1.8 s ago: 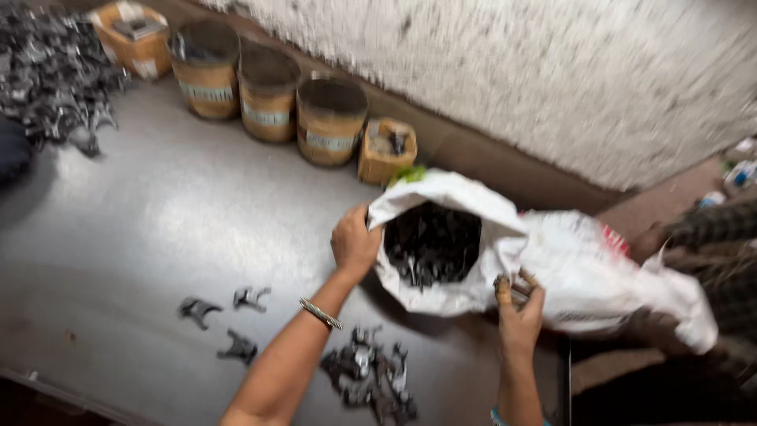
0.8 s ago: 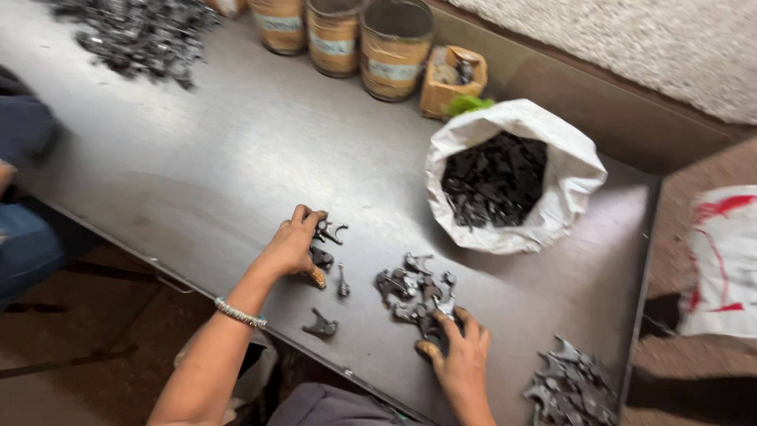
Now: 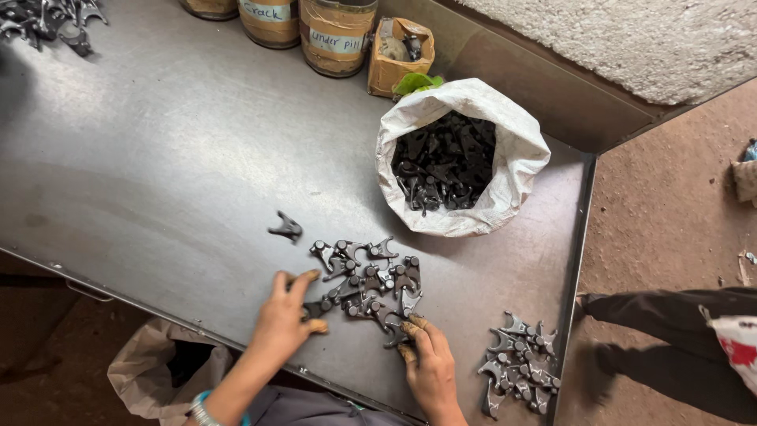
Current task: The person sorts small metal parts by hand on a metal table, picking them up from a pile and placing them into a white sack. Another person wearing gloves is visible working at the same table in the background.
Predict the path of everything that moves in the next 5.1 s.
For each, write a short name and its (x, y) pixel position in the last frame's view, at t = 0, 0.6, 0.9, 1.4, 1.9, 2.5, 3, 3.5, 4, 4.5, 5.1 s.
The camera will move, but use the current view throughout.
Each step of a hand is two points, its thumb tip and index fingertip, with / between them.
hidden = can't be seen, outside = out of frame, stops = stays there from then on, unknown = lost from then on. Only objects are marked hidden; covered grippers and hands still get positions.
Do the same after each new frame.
handful of metal forks: hidden (423, 327) (413, 315) (370, 306) (368, 304) (372, 305) (378, 306) (398, 314) (385, 306) (388, 308) (366, 296)
left hand: (327, 327)/(315, 268) (392, 302)/(387, 274) (408, 306)/(410, 291) (366, 276)/(378, 276) (363, 279)/(373, 275) (366, 277)/(378, 268) (372, 280)/(386, 275) (387, 278)/(408, 282) (370, 271)/(398, 276) (373, 272)/(400, 273) (353, 264)/(379, 263)
right hand: (406, 350)/(409, 327) (439, 334)/(442, 322) (435, 313)/(428, 309) (419, 331)/(438, 310) (468, 311)/(461, 309) (417, 297)/(427, 281) (441, 315)/(451, 308) (434, 284)/(441, 272) (454, 293)/(464, 274) (419, 282)/(422, 267) (445, 301)/(447, 293)

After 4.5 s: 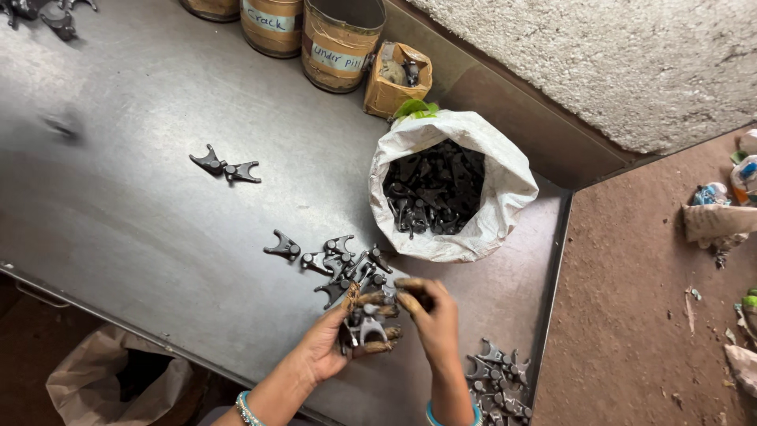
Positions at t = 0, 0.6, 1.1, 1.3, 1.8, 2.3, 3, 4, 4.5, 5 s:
handful of metal forks: (367, 328) (345, 314) (356, 325) (332, 312) (382, 262) hidden hidden hidden hidden hidden
handful of metal forks: hidden hidden hidden hidden hidden hidden hidden hidden (356, 325) (320, 314)
left hand: (354, 290)/(381, 293) (335, 281)/(361, 281) (347, 289)/(374, 293) (321, 277)/(350, 278) (369, 225)/(383, 230) (360, 293)/(354, 264) (357, 317)/(346, 268) (324, 262)/(299, 227) (359, 298)/(375, 304) (345, 303)/(342, 283)
right hand: (398, 302)/(402, 287) (422, 323)/(425, 315) (404, 315)/(400, 294) (395, 329)/(390, 308) (447, 274)/(437, 270) (363, 362)/(370, 334) (392, 344)/(408, 327) (393, 334)/(407, 318) (395, 320)/(398, 309) (405, 336)/(409, 312)

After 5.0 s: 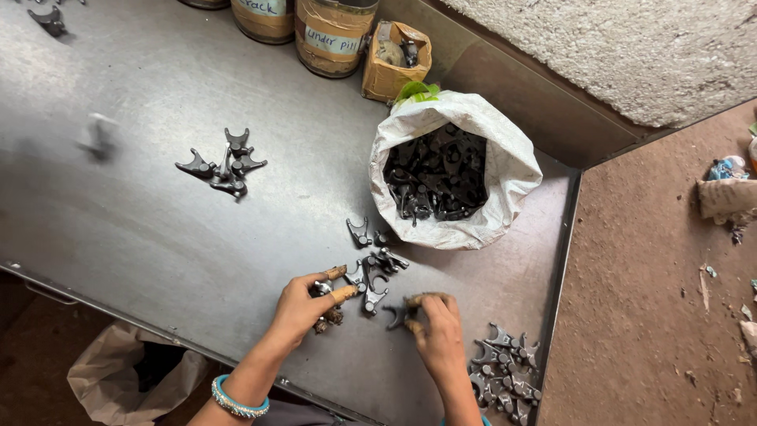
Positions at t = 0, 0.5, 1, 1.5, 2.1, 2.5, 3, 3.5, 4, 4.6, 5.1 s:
handful of metal forks: (326, 303) (349, 315) (355, 316) (343, 325) (365, 346) (358, 337) (345, 298) hidden hidden hidden hidden
small metal fork: hidden hidden hidden hidden hidden hidden (407, 301) (420, 312) (376, 320) (134, 384) hidden
left hand: (351, 291)/(347, 272) (371, 311)/(360, 292) (348, 283)/(370, 291) (358, 300)/(367, 295) (386, 321)/(395, 321) (363, 296)/(384, 310) (346, 258)/(369, 271) (461, 165)/(434, 139) (373, 304)/(369, 307) (151, 356)/(128, 367) (114, 282)/(60, 278)
right hand: (413, 323)/(416, 299) (440, 313)/(436, 310) (394, 322)/(397, 307) (395, 357)/(390, 329) (438, 332)/(438, 307) (399, 320)/(405, 302) (415, 309)/(423, 296) (422, 328)/(452, 310) (381, 329)/(403, 300) (365, 261)/(388, 221) (362, 261)/(385, 223)

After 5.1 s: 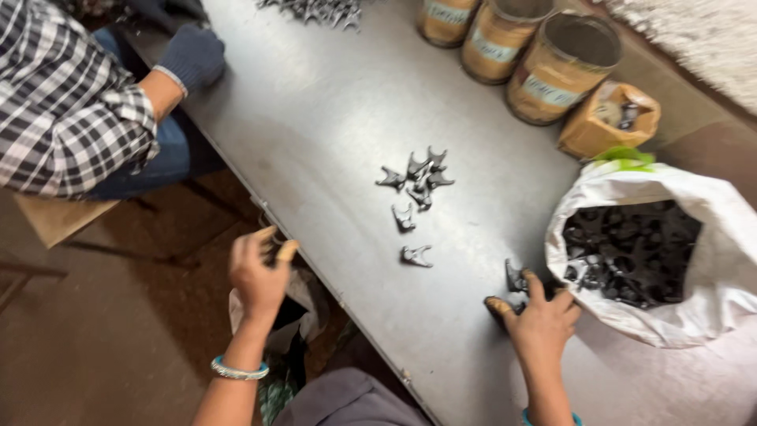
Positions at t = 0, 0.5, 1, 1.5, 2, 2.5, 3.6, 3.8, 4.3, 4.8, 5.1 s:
cluster of metal forks: (418, 178) (425, 182) (487, 284) (532, 300) stops
small metal fork: (415, 256) (415, 256) (415, 256) (415, 256) (464, 294) stops
handful of metal forks: hidden hidden hidden hidden hidden (479, 392) (483, 393) (470, 381) (459, 347) (484, 388) (466, 367)
left hand: (303, 238)/(275, 222) (402, 217)/(443, 148) (436, 307)/(488, 255) (373, 319)/(376, 263) (452, 312)/(464, 279) (479, 357)/(491, 369) (482, 351)/(501, 373) (481, 341)/(506, 367) (462, 311)/(486, 324) (484, 350)/(504, 365) (474, 330)/(491, 345)
right hand: (490, 303)/(526, 275) (479, 299)/(516, 273) (494, 365)/(502, 337) (484, 383)/(483, 363) (502, 411)/(511, 407) (511, 407)/(512, 393) (524, 404)/(526, 389) (526, 379)/(544, 366) (492, 401)/(515, 383) (531, 399)/(527, 380) (506, 386)/(522, 372)

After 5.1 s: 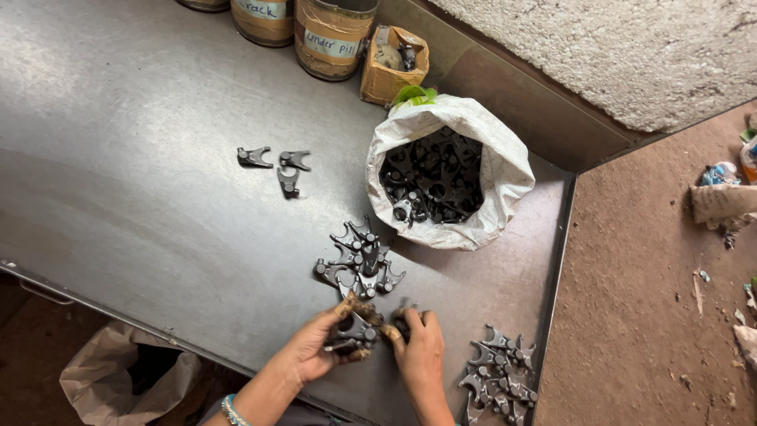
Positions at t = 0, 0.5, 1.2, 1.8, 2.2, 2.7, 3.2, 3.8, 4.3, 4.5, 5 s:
handful of metal forks: (351, 333) (350, 321) (347, 318) (355, 308) hidden hidden hidden hidden hidden hidden hidden
small metal fork: (405, 317) (425, 319) hidden hidden hidden hidden hidden hidden hidden hidden hidden
left hand: (348, 296)/(368, 302) (341, 288)/(363, 290) (336, 294)/(353, 287) (343, 281)/(362, 278) (427, 204)/(412, 164) (337, 309)/(331, 253) (368, 302)/(358, 282) (323, 283)/(344, 289) (338, 285)/(363, 290) (324, 279)/(351, 283) (338, 286)/(360, 290)
right hand: (394, 330)/(402, 312) (440, 322)/(429, 314) (378, 320)/(392, 300) (419, 311)/(413, 305) (439, 223)/(442, 220) (385, 310)/(397, 298) (425, 321)/(422, 313) (399, 293)/(405, 280) (378, 297)/(380, 275) (383, 288)/(389, 272) (387, 327)/(396, 301)

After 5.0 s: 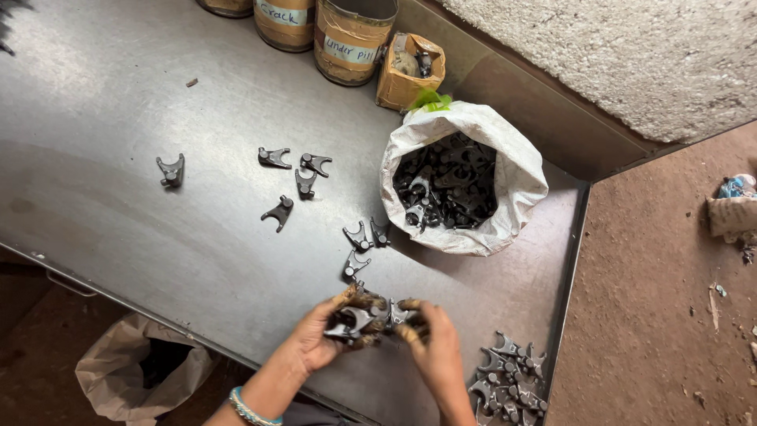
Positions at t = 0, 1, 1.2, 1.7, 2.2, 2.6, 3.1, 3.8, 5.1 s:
handful of metal forks: (355, 323) (367, 329) (351, 322) (369, 272) hidden hidden hidden hidden hidden
handful of metal forks: hidden hidden hidden hidden hidden hidden (384, 311) (360, 312) (366, 335)
small metal fork: hidden hidden hidden hidden hidden hidden (394, 271) (428, 311) hidden
left hand: (349, 287)/(371, 292) (363, 292)/(388, 302) (343, 284)/(368, 288) (368, 235)/(377, 240) (405, 241)/(397, 221) (361, 277)/(384, 233) (374, 282)/(383, 275) (381, 280)/(384, 272) (380, 312)/(390, 308)
right hand: (396, 330)/(406, 305) (407, 328)/(405, 312) (381, 297)/(387, 269) (415, 279)/(418, 268) (391, 286)/(401, 268) (375, 332)/(387, 324) (408, 316)/(404, 301) (444, 315)/(439, 308) (440, 311)/(440, 294)

